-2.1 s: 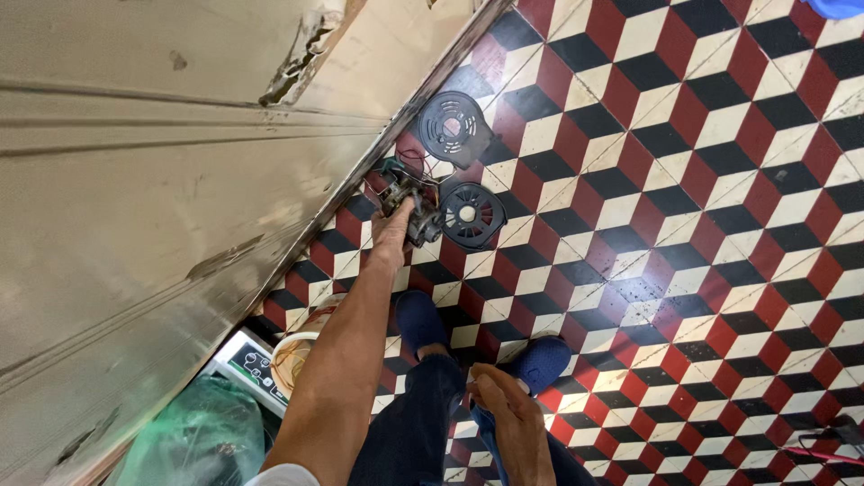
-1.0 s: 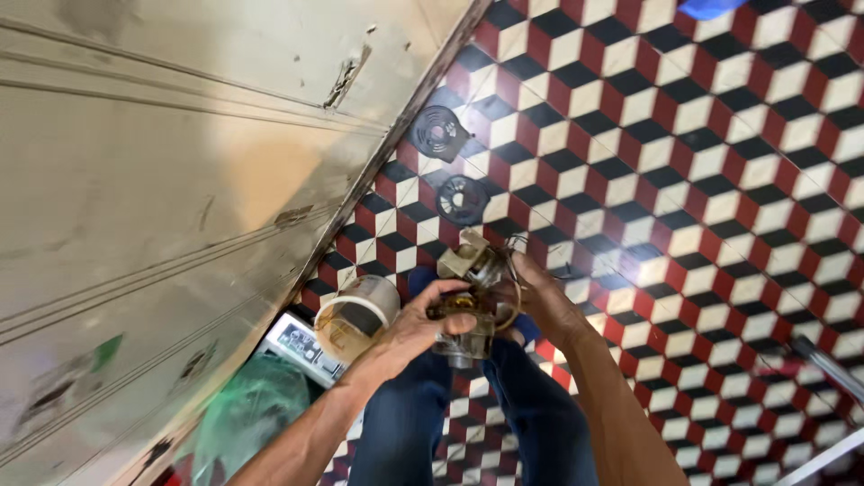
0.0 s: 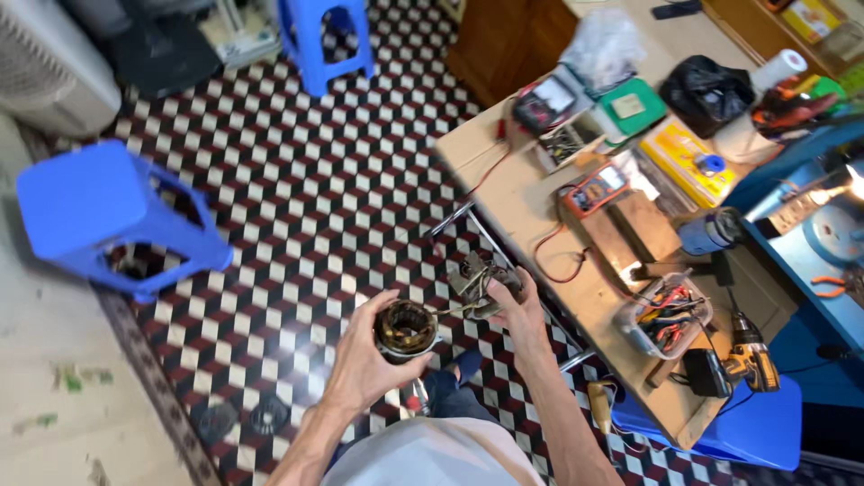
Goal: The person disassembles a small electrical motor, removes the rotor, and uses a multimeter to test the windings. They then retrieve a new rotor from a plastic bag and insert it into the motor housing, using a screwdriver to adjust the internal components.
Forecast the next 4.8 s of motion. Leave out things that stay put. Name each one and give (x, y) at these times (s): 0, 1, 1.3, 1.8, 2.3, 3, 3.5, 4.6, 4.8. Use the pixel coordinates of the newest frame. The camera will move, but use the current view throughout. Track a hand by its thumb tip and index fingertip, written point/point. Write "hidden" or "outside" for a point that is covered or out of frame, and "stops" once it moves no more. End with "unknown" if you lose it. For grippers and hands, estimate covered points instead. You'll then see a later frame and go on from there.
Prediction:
motor stator with copper windings and shaft: (406, 331) (551, 98) (583, 78) (600, 89) (607, 96) (600, 116) (606, 113) (603, 119) (600, 121)
dark metal motor end housing: (486, 285) (624, 173) (641, 200) (643, 202) (641, 194) (665, 173) stops
left hand: (423, 362)/(388, 297) (558, 121)/(555, 70) (584, 103)/(593, 55) (595, 115)/(610, 65) (603, 122)/(616, 75) (601, 128)/(628, 82) (604, 128)/(627, 84) (596, 135)/(619, 90) (590, 135)/(618, 92)
right hand: (493, 284)/(518, 271) (601, 177)/(644, 185) (633, 199)/(646, 232) (615, 211)/(644, 235) (606, 204)/(647, 217) (608, 132)/(585, 138) (614, 125)/(596, 129) (610, 128)/(596, 133) (608, 130)/(592, 134)

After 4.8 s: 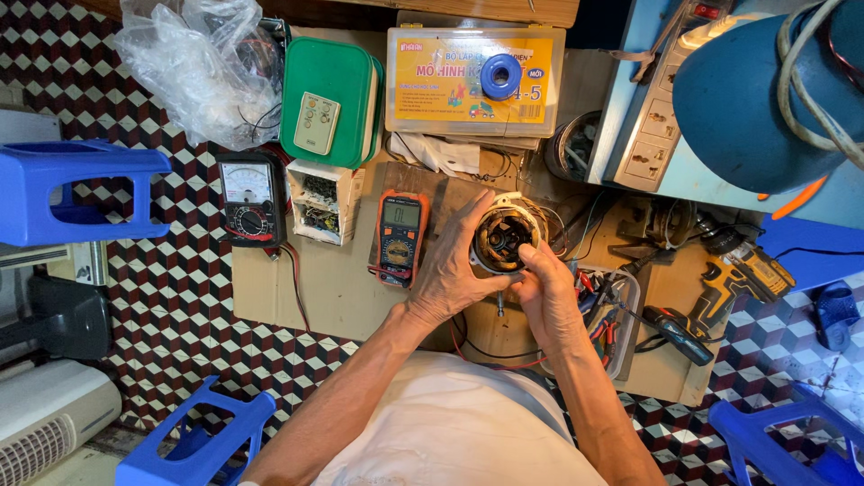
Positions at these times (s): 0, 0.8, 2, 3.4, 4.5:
motor stator with copper windings and shaft: (506, 238) (500, 240) (495, 245) (198, 372) (289, 317)
round tin can of small parts: (574, 147) (574, 147) (574, 147) (588, 133) (480, 277)
right hand: (526, 249)/(513, 229) (520, 250)/(509, 229) (513, 256)/(510, 229) (616, 148)/(597, 158) (497, 286)/(495, 278)

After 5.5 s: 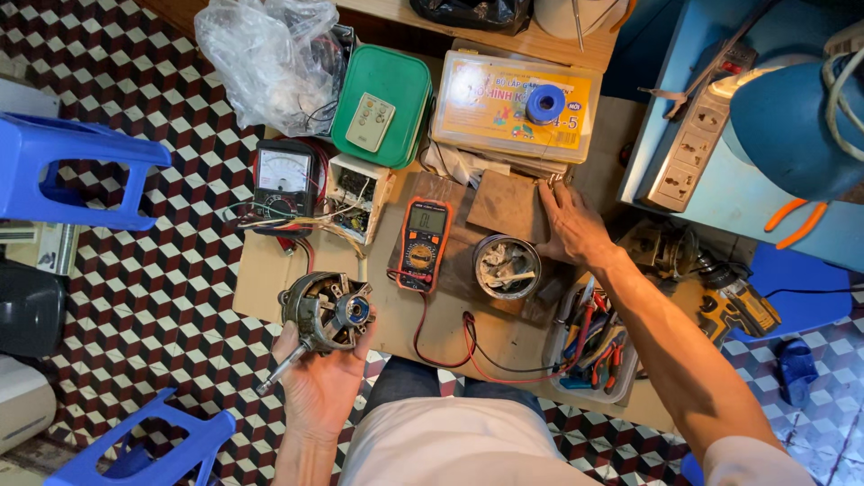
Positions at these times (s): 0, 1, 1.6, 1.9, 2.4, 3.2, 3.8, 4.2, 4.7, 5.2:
motor stator with copper windings and shaft: (328, 312) (359, 298) (490, 300) (494, 303) (463, 286) (477, 274) (480, 278) (479, 278) (479, 278) (499, 277)
flat brown wooden block: (510, 207) (482, 291) (526, 316) (529, 310) (518, 299) (530, 283) stops
left hand: (289, 323)/(323, 291) (325, 297)/(356, 277) (506, 330)/(487, 258) (487, 303)/(494, 284) (428, 265)/(469, 264) (444, 261)/(473, 254) (445, 252)/(493, 257) (445, 250)/(495, 262) (443, 252)/(492, 263) (511, 305)/(490, 232)
right hand: (547, 245)/(543, 179) (501, 342)/(555, 290) (520, 337)/(505, 324) (523, 315)/(501, 303) (525, 316)/(508, 297) (537, 299)/(523, 280) stops

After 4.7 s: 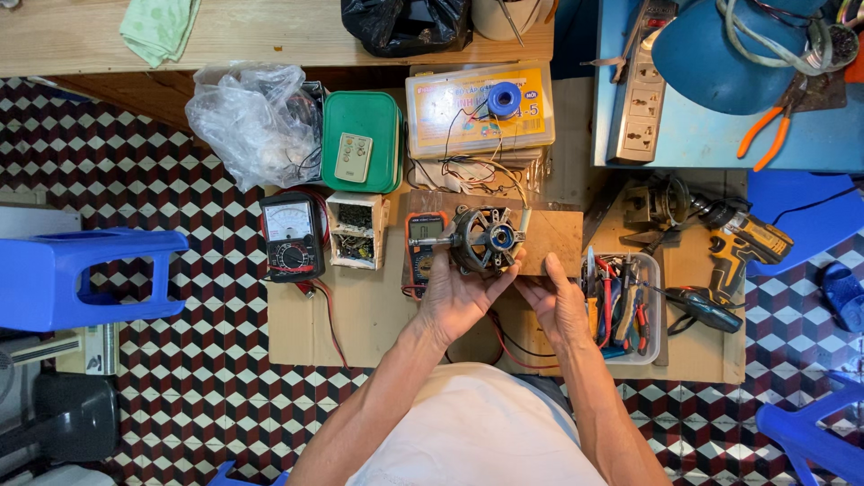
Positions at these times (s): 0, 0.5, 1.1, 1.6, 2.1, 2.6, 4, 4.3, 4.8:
motor stator with copper windings and shaft: (485, 240) (501, 234) (517, 234) stops
flat brown wooden block: (540, 244) (542, 242) (548, 240) (551, 243) (522, 243) stops
left hand: (447, 226)/(495, 229) (522, 261)/(484, 199) (531, 262)/(506, 197) (535, 277)/(503, 195) (425, 239)/(423, 215) (395, 271)/(446, 259) (482, 343)/(477, 320) (520, 302)/(513, 290) (492, 317)/(486, 302)
right hand: (551, 259)/(537, 251) (550, 260)/(532, 256) (549, 258)/(531, 251) (550, 259)/(536, 252) (563, 292)/(553, 289) (581, 315)/(572, 306) (644, 317)/(633, 302) (641, 323)/(626, 312) (620, 321)/(608, 312)

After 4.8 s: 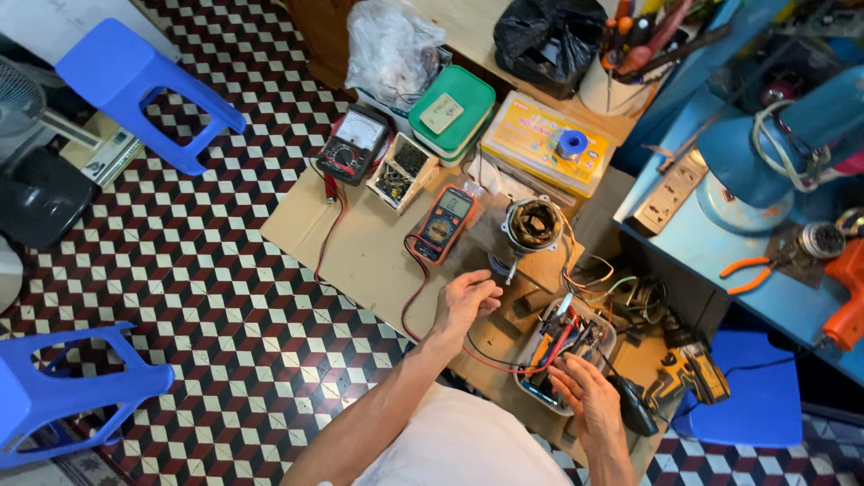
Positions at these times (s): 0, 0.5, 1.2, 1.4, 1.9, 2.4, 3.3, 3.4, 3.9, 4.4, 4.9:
white tissue: (497, 181) (497, 181) (533, 199) (544, 200) (514, 166) (458, 206) (466, 224) (476, 223) (458, 234) (460, 238) (454, 210)
left hand: (489, 284)/(488, 276) (459, 265)/(462, 257) (517, 192)/(523, 190) (518, 190)/(523, 192) (491, 183)/(488, 176) (450, 229)/(449, 193) (458, 223)/(476, 227) (463, 230)/(480, 232) (461, 222)/(462, 246) (460, 243)/(470, 241) (454, 209)/(453, 214)
right hand: (574, 361)/(566, 355) (543, 334)/(535, 331) (494, 397)/(492, 401) (486, 395)/(484, 396) (494, 284)/(484, 283) (467, 228)/(462, 235) (458, 241)/(468, 213) (472, 243)/(484, 212) (458, 249)/(465, 230) (461, 256)/(452, 251) (478, 294)/(472, 293)

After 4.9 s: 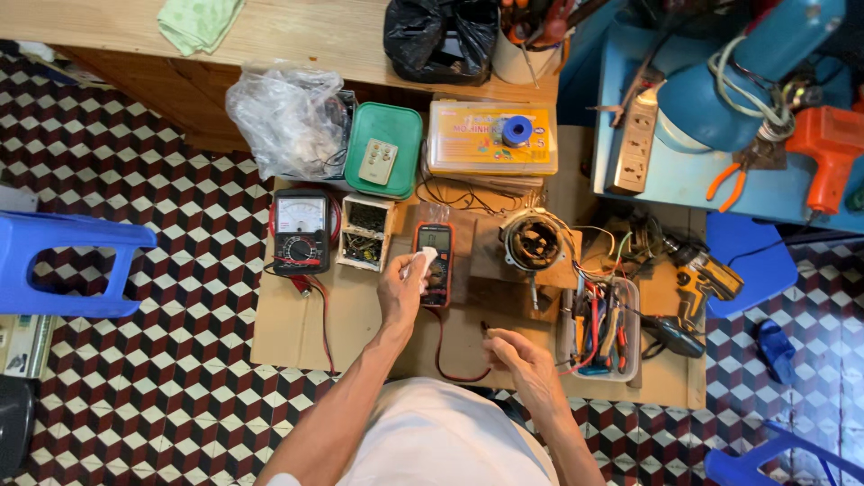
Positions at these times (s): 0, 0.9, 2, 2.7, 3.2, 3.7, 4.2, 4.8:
white tissue: (424, 261) (409, 209) stops
large crumpled translucent plastic bag: (289, 119) (314, 122) (284, 100) (353, 280) (377, 321) (356, 321) (342, 276) (342, 276)
small dark metal part: hidden hidden hidden hidden hidden (376, 123) (317, 110) (312, 90)
left hand: (421, 258)/(420, 258) (349, 147)/(308, 100) (247, 55)/(270, 67) (376, 236)/(378, 240) (366, 143)/(359, 129) (375, 130)/(368, 116) (326, 111)/(318, 93) (322, 90)/(314, 85)
right hand: (499, 340)/(488, 335) (474, 329)/(472, 325) (404, 246)/(401, 245) (385, 293)/(385, 288) (399, 330)/(401, 310) (414, 305)/(417, 275) (343, 181)/(342, 162) (345, 190)/(345, 185)

